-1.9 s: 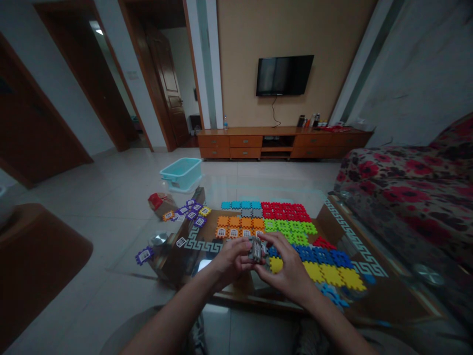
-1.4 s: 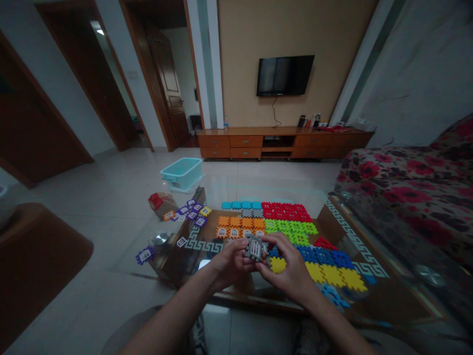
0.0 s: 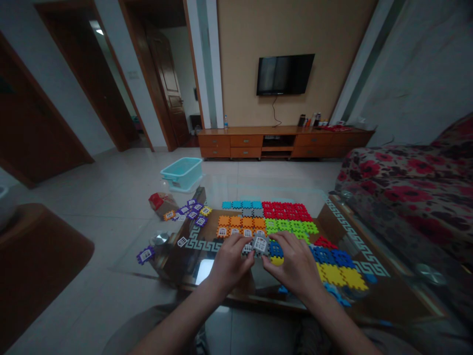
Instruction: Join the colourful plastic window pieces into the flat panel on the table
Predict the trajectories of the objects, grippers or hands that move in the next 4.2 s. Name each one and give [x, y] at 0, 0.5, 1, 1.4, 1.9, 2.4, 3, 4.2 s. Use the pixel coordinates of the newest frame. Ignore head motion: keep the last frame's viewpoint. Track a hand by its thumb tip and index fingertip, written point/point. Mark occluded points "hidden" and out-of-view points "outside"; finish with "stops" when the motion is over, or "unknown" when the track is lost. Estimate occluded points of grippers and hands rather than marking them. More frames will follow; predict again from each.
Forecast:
grey window pieces stack: [260, 244] [260, 244] [259, 247] [259, 249] [249, 257] [219, 246] stops
left hand: [252, 253]/[257, 240] [251, 253]/[256, 246] [250, 256]/[253, 250] [249, 257]/[250, 253] [239, 266]/[241, 260] [212, 254]/[211, 252] stops
right hand: [268, 253]/[269, 238] [268, 254]/[268, 238] [268, 256]/[268, 240] [267, 259]/[265, 242] [259, 268]/[257, 250] [255, 281]/[251, 260] [257, 282]/[252, 264] [258, 279]/[255, 269]

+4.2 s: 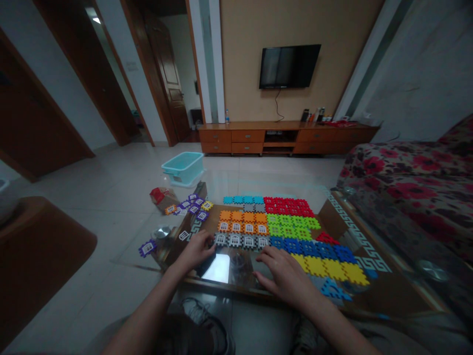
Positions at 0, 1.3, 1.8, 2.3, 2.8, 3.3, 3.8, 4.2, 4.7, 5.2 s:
right hand: [260, 272]/[257, 262] [261, 271]/[261, 269] stops

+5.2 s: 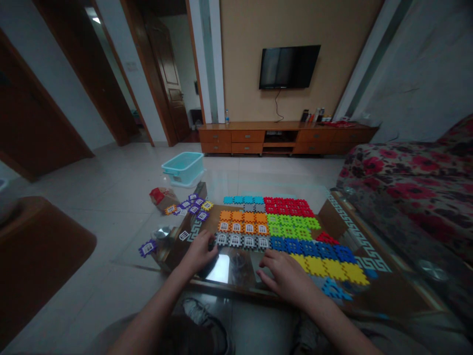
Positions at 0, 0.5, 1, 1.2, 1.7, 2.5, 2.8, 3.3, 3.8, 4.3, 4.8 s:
purple window piece: [202, 216] [202, 216] [202, 216] [202, 216] [203, 218] [228, 231] [244, 254] [246, 261] [247, 264] stops
left hand: [216, 246]/[216, 244] [215, 246]/[215, 244] [202, 230]/[202, 221] [208, 225]/[207, 214] [205, 223]/[205, 221] [231, 230]/[227, 228] [248, 253]/[240, 248] [249, 260]/[244, 254] [226, 243]/[227, 238] [161, 244]/[151, 238] [158, 247]/[157, 246]
right hand: [262, 272]/[262, 272] [262, 272]/[262, 272] [262, 271]/[262, 272] [262, 271]/[262, 271] [263, 269]/[263, 270] [259, 264]/[257, 262] [256, 271]/[250, 240] [254, 274]/[246, 250] [255, 277]/[248, 255] stops

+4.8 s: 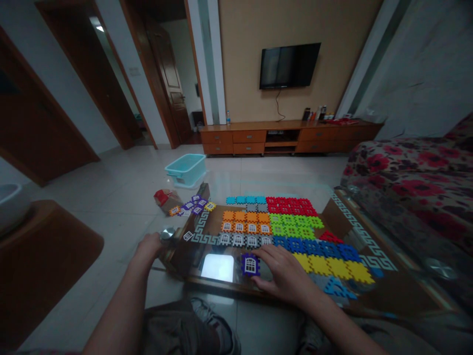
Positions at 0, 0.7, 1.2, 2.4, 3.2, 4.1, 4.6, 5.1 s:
purple window piece: [251, 264] [256, 264] [259, 259] [264, 247] [264, 247] [263, 249] [263, 247] [263, 254]
purple window piece: hidden hidden [226, 234] [246, 245] [248, 246] [254, 250] hidden hidden
left hand: [164, 248]/[162, 246] [189, 231]/[192, 228] [225, 222]/[224, 214] [252, 242]/[248, 232] [254, 244]/[247, 234] [251, 247]/[256, 235] [253, 243]/[257, 239] [258, 253]/[266, 245]
right hand: [258, 277]/[251, 257] [263, 276]/[258, 255] [265, 270]/[262, 249] [271, 257]/[267, 239] [270, 257]/[268, 238] [269, 259]/[265, 240] [268, 258]/[266, 235] [269, 266]/[263, 240]

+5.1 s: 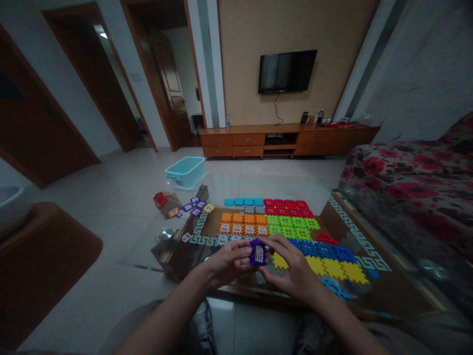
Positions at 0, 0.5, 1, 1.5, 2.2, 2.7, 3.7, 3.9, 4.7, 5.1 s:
purple window piece: [258, 253] [258, 256] [257, 253] [257, 252] [262, 248] [261, 249] [265, 260] stops
left hand: [253, 252]/[261, 244] [255, 254]/[260, 246] [254, 251]/[260, 246] [253, 249]/[258, 244] [257, 256]/[252, 242] [252, 258]/[255, 248] [256, 270]/[257, 265] [257, 272]/[258, 268] [259, 271]/[258, 268] [256, 271]/[255, 270]
right hand: [264, 265]/[258, 239] [265, 268]/[256, 243] [263, 267]/[258, 240] [265, 265]/[259, 243] [270, 258]/[268, 241] [269, 258]/[268, 242] [273, 270]/[271, 256] [274, 274]/[273, 259] [276, 272]/[275, 271] [273, 273]/[273, 272]

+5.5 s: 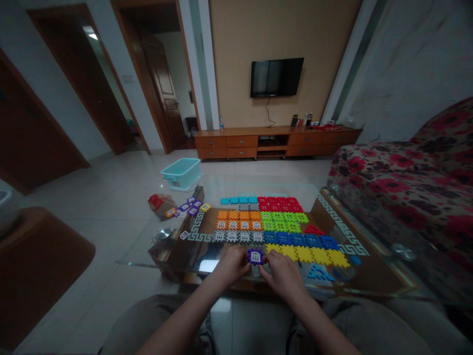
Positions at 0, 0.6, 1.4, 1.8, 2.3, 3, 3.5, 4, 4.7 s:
left hand: [247, 264]/[247, 265] [247, 266]/[247, 264] [247, 266]/[248, 263] [251, 262]/[251, 260] [252, 259]/[252, 258] [253, 258]/[253, 256] stops
right hand: [265, 265]/[265, 264] [263, 265]/[265, 265] [263, 266]/[265, 265] [253, 286]/[259, 295] [250, 296]/[258, 303] stops

